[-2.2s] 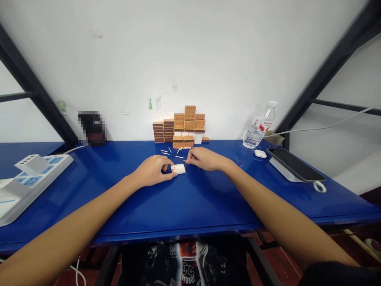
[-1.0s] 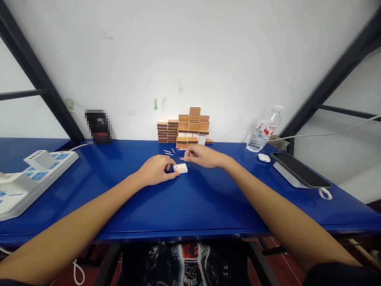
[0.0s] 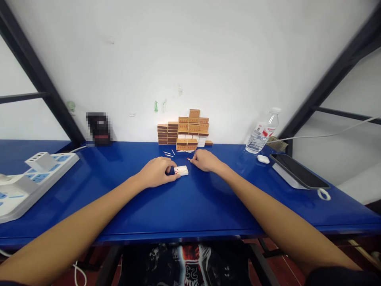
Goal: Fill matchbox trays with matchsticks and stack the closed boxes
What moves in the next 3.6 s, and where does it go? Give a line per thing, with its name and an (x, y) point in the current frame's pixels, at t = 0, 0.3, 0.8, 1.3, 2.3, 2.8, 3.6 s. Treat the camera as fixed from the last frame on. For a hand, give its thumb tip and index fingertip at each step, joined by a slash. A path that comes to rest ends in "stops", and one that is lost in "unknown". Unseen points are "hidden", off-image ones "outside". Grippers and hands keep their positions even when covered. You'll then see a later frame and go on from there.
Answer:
small bunch of matchsticks: (190, 160) (184, 159) (187, 151) (185, 154) (180, 169) stops
right hand: (190, 161)/(194, 165) (186, 161)/(189, 165) (192, 153)/(193, 152) (189, 154)/(190, 154) (180, 172)/(183, 171) (186, 170)/(186, 171) (186, 168)/(187, 170)

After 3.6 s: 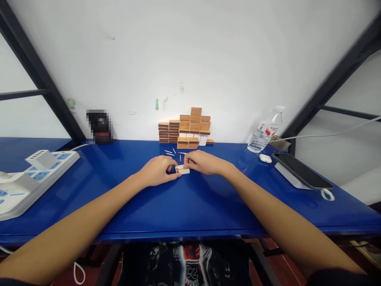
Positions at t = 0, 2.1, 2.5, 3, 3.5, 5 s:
small bunch of matchsticks: (170, 153) (172, 150) (176, 151) (182, 168) (183, 169) hidden
right hand: (187, 167)/(188, 169) (174, 157)/(174, 154) (181, 156)/(184, 158) (187, 172)/(188, 172) (188, 169)/(190, 172) (185, 152)/(187, 153)

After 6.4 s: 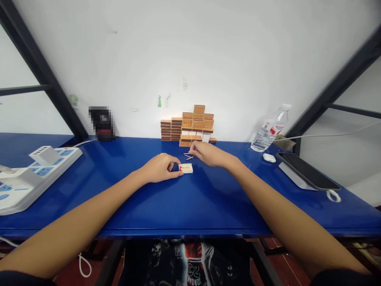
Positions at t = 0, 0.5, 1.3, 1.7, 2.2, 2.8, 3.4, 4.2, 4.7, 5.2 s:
white matchbox tray: (186, 168) (186, 168) (186, 168) (186, 168) (186, 168) (186, 168) (186, 167) (180, 152) (179, 149) (169, 138)
brown matchbox sleeve: (213, 141) (213, 141) (213, 141) (213, 141) (213, 141) (213, 141) (213, 141) (199, 142) (190, 144) (196, 157)
small bunch of matchsticks: (189, 156) (189, 156) (188, 157) (188, 157) (185, 168) (186, 167) hidden hidden hidden hidden
left hand: (183, 173)/(182, 169) (183, 173)/(182, 169) (183, 173)/(181, 169) (183, 173)/(181, 169) (183, 173)/(181, 170) (184, 173)/(181, 170) (183, 173)/(182, 168) (179, 158)/(176, 154) (178, 157)/(176, 154) (167, 144)/(165, 140)
right hand: (190, 152)/(191, 154) (193, 161)/(193, 159) (189, 155)/(191, 157) (190, 155)/(191, 158) (187, 167)/(188, 169) (190, 165)/(191, 167) (216, 142)/(217, 136) (203, 142)/(201, 136) (193, 147)/(190, 140) (197, 152)/(195, 151)

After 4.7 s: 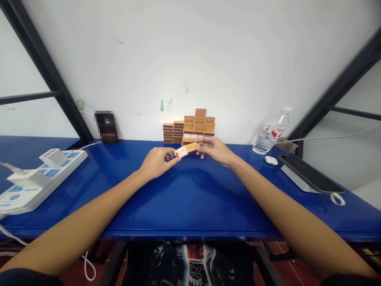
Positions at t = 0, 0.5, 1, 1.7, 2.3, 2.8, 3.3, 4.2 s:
white matchbox tray: (181, 152) (171, 141) (170, 144) (179, 156) (178, 159) (180, 159) (180, 156) (179, 155)
brown matchbox sleeve: (192, 147) (198, 160) (198, 160) (197, 160) (196, 157) (192, 158) (192, 154) (194, 161)
left hand: (180, 159)/(178, 157) (170, 146)/(167, 142) (168, 150)/(166, 146) (178, 161)/(176, 158) (177, 163)/(175, 161) (179, 162)/(178, 161) (179, 159)/(177, 157) (178, 159)/(176, 155)
right hand: (195, 149)/(192, 143) (199, 155)/(197, 154) (177, 156)/(180, 158) (195, 153)/(194, 154) (194, 162)/(193, 156) (190, 164)/(189, 157) (190, 161)/(190, 153) (192, 162)/(189, 154)

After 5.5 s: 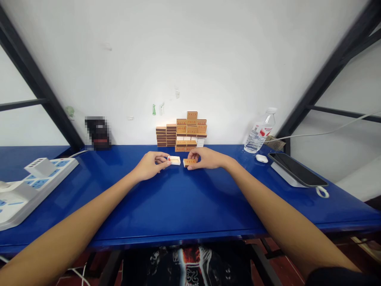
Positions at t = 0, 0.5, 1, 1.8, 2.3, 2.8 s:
brown matchbox sleeve: (190, 162) (187, 159) (184, 158) (172, 158) (170, 148) (158, 124)
left hand: (173, 164)/(172, 159) (174, 163)/(172, 157) (173, 160)/(171, 154) (175, 165)/(172, 157) (167, 150)/(164, 144) (156, 126)/(154, 125)
right hand: (188, 171)/(189, 163) (184, 167)/(185, 160) (180, 166)/(182, 160) (172, 173)/(163, 157) (180, 159)/(175, 149) (182, 162)/(181, 159)

